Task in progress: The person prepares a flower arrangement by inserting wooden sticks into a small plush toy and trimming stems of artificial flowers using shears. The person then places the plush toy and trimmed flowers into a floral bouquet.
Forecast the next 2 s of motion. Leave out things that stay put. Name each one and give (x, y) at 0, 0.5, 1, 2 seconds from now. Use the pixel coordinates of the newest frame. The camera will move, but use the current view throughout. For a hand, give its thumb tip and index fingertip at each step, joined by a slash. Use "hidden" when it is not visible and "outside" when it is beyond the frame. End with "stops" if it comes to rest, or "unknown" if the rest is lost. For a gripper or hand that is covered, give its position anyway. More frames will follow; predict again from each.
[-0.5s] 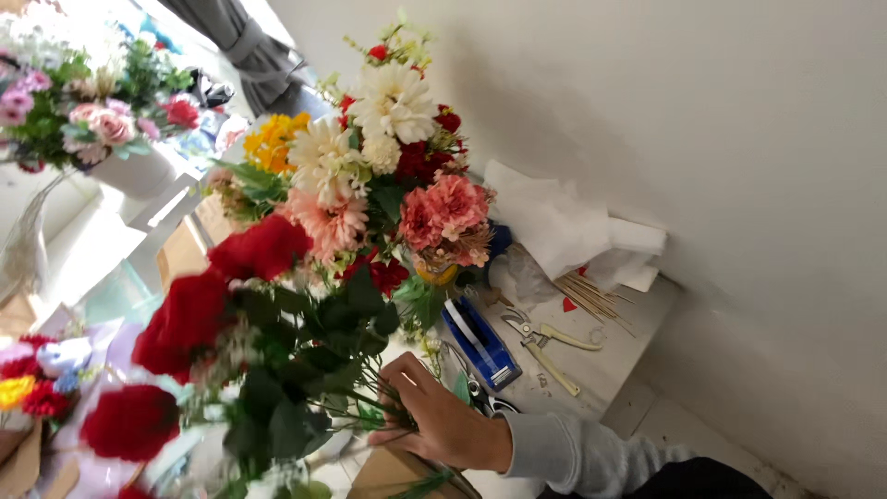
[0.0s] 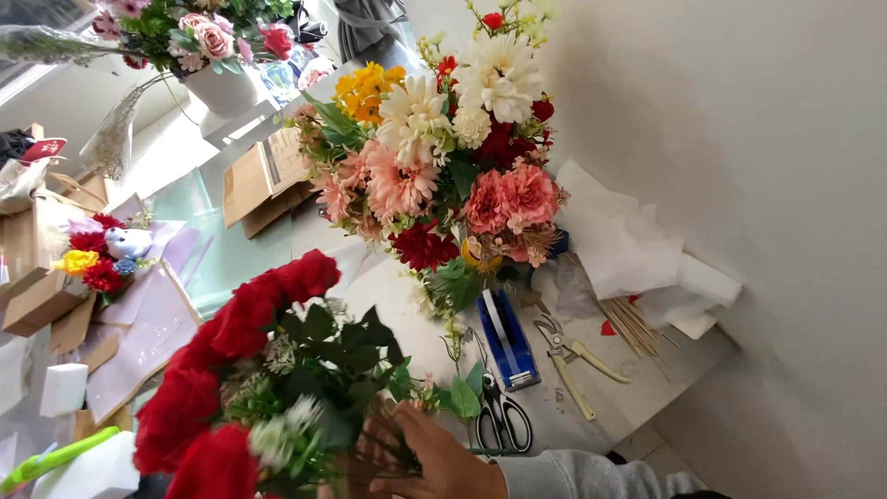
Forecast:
large red flower bunch with white sprigs: (277, 388) (612, 6) outside outside
small dark red rose bunch: hidden (128, 276) outside (332, 22)
left hand: (280, 322)/(323, 287) (240, 282)/(251, 236) outside (381, 84)/(376, 81)
right hand: (377, 486)/(381, 407) (615, 184)/(582, 127) outside (390, 46)/(406, 53)

